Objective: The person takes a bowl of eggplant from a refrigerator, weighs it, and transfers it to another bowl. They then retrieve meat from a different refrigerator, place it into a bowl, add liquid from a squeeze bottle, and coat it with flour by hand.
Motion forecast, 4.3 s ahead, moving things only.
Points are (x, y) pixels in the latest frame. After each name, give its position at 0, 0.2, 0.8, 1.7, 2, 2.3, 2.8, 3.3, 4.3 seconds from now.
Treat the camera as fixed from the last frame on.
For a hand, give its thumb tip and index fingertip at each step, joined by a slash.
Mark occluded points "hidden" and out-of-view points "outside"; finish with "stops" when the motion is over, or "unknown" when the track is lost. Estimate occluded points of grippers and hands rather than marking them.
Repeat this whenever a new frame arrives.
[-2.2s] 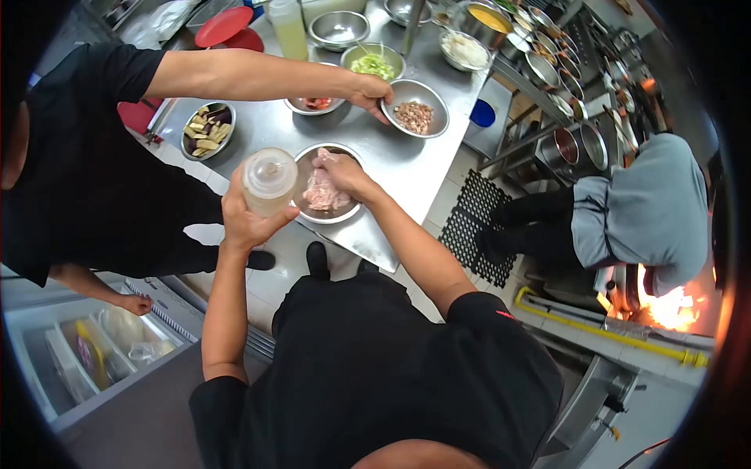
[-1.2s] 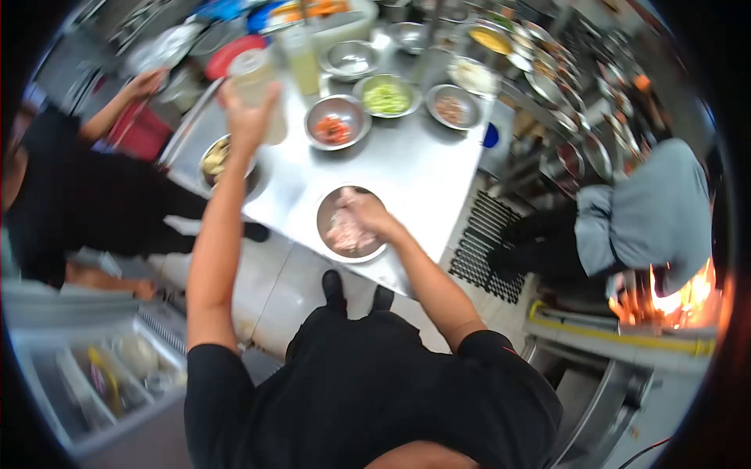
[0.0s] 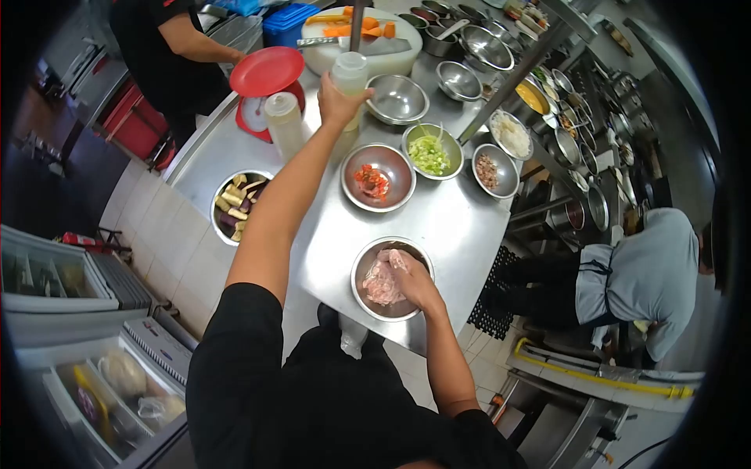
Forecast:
squeeze bottle of yellow oil: (349, 91) (351, 90) (345, 283) (332, 295) (328, 298) (343, 295) (322, 174) (334, 110) (329, 132)
steel bowl of eggplant pieces: (242, 206) (242, 206) (242, 206) (242, 206) (242, 206) (242, 206) (242, 206) (242, 206) (231, 310)
left hand: (370, 92)/(331, 74) (377, 89)/(349, 71) (366, 300)/(360, 247) (349, 310)/(349, 285) (349, 315)/(347, 286) (365, 318)/(364, 284) (362, 179)/(322, 139) (346, 127)/(320, 103) (232, 329)/(224, 317)
right hand: (392, 259)/(384, 259) (397, 254)/(387, 258) (409, 232)/(384, 246) (398, 230)/(379, 244) (389, 232)/(370, 247) (395, 229)/(372, 245) (479, 268)/(447, 274) (483, 318)/(469, 322) (352, 299)/(352, 299)

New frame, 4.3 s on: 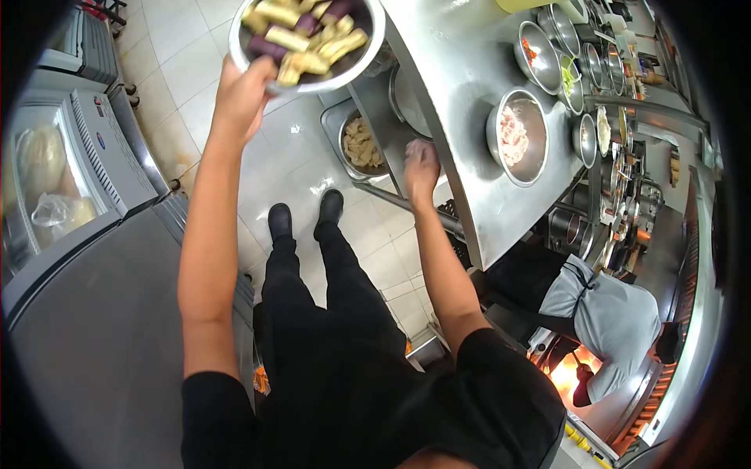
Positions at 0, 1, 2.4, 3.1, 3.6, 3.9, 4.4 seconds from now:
steel bowl of eggplant pieces: (306, 33) (315, 179) (330, 259) (370, 375) (377, 374) (387, 375) (384, 381)
left hand: (276, 65)/(276, 43) (293, 197)/(288, 172) (295, 268)/(298, 246) (335, 381)/(339, 360) (347, 381)/(350, 359) (353, 384)/(355, 361) (346, 391)/(345, 366)
right hand: (417, 144)/(410, 146) (414, 134)/(425, 127) (346, 262)/(323, 244) (373, 392)/(371, 394) (392, 386)/(384, 392) (378, 382)/(370, 376) (380, 385)/(376, 385)

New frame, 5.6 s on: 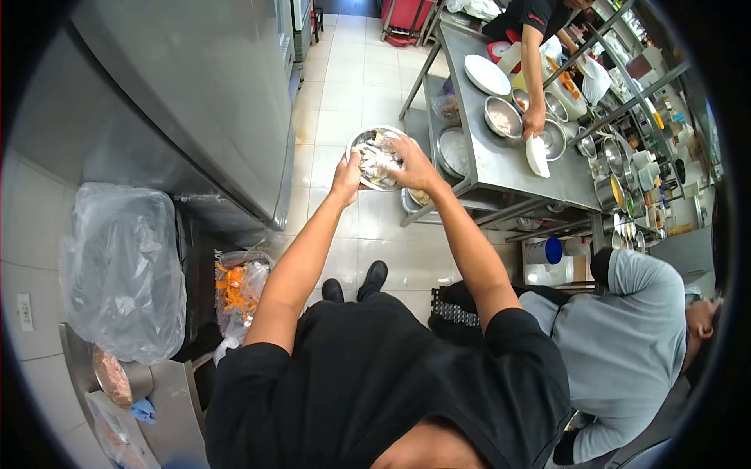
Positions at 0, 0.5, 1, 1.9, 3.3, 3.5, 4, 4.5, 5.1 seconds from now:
steel bowl of eggplant pieces: (380, 158) (395, 163) (380, 162) (393, 167) (465, 206) (514, 216) (567, 195) (563, 176) (562, 170)
left hand: (357, 150)/(367, 153) (370, 155)/(375, 149) (357, 149)/(365, 150) (368, 160)/(371, 154) (446, 184)/(452, 195) (501, 194)/(504, 202) (561, 183)/(552, 186) (559, 171)/(547, 172) (490, 112)/(478, 112)
right hand: (383, 168)/(386, 140) (378, 178)/(396, 137) (389, 169)/(389, 145) (376, 180)/(400, 146) (462, 201)/(465, 191) (544, 229)/(546, 225) (541, 296)/(537, 294) (528, 290)/(524, 288) (475, 228)/(471, 228)

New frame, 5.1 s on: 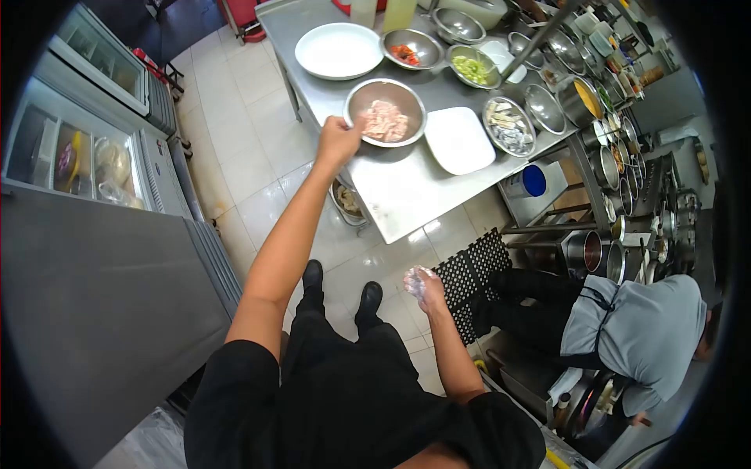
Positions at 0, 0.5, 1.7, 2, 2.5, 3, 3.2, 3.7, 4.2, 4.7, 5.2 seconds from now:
steel bowl of raw meat: (385, 114) (279, 140) (291, 185) (298, 190) (319, 260) (341, 309) (330, 316) (328, 333) (325, 334) (284, 336) (285, 354)
left hand: (360, 119)/(347, 125) (255, 152)/(261, 150) (276, 193)/(279, 188) (279, 188)/(286, 188) (298, 263)/(305, 259) (316, 315)/(324, 307) (304, 323)/(314, 312) (302, 336)/(305, 319) (292, 333)/(302, 321) (253, 343)/(255, 323) (253, 360)/(258, 338)
right hand: (419, 269)/(414, 267) (341, 191)/(335, 197) (379, 155)/(385, 143) (323, 167)/(322, 169) (318, 271)/(314, 255) (346, 313)/(334, 292) (340, 328)/(327, 309) (317, 326)/(320, 308) (308, 343)/(301, 330) (289, 359)/(290, 335) (295, 348)/(296, 326)

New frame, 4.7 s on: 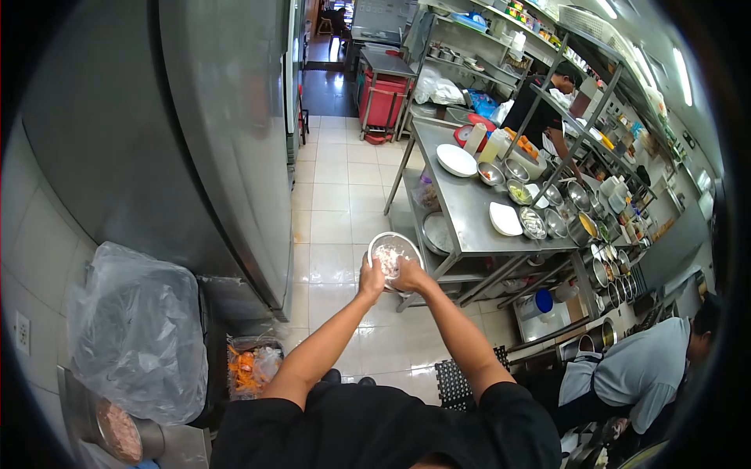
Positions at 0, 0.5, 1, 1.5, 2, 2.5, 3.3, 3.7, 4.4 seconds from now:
steel bowl of raw meat: (394, 261) (394, 266) (397, 282) (399, 280) (402, 274) (396, 287) (403, 274) (394, 270) (400, 233)
left hand: (373, 254)/(373, 250) (372, 258)/(377, 254) (379, 268)/(384, 268) (386, 271)/(387, 267) (385, 264)/(388, 264) (380, 275)/(382, 275) (389, 263)/(387, 262) (378, 261)/(376, 260) (389, 223)/(391, 229)
right hand: (388, 278)/(396, 264) (401, 267)/(406, 257) (387, 298)/(393, 272) (391, 298)/(401, 284) (396, 282)/(399, 272) (386, 300)/(386, 285) (403, 279)/(403, 265) (400, 273)/(392, 267) (440, 238)/(444, 239)

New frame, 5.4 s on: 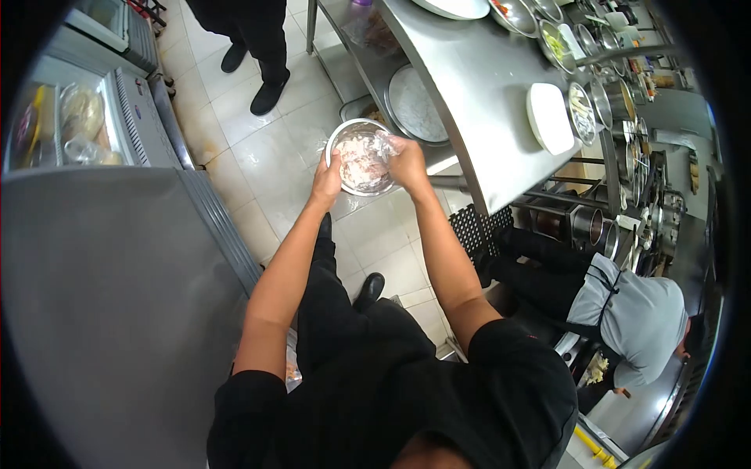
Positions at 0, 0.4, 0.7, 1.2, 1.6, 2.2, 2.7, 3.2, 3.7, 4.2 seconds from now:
steel bowl of raw meat: (364, 157) (419, 254) (471, 296) (519, 310) (512, 311) (512, 323) (494, 321) (505, 314) (505, 309) (497, 308)
left hand: (335, 149)/(340, 145) (398, 243)/(404, 245) (459, 290)/(459, 281) (514, 310)/(513, 292) (506, 311)/(505, 287) (500, 327)/(501, 306) (486, 320)/(485, 305) (500, 313)/(497, 288) (501, 309)/(496, 286) (489, 309)/(486, 286)
right hand: (392, 158)/(383, 139) (407, 274)/(400, 259) (463, 316)/(465, 301) (511, 306)/(517, 287) (499, 321)/(504, 303) (519, 317)/(525, 305) (484, 327)/(480, 315) (494, 347)/(493, 327) (509, 306)/(516, 291) (503, 304)/(505, 291)

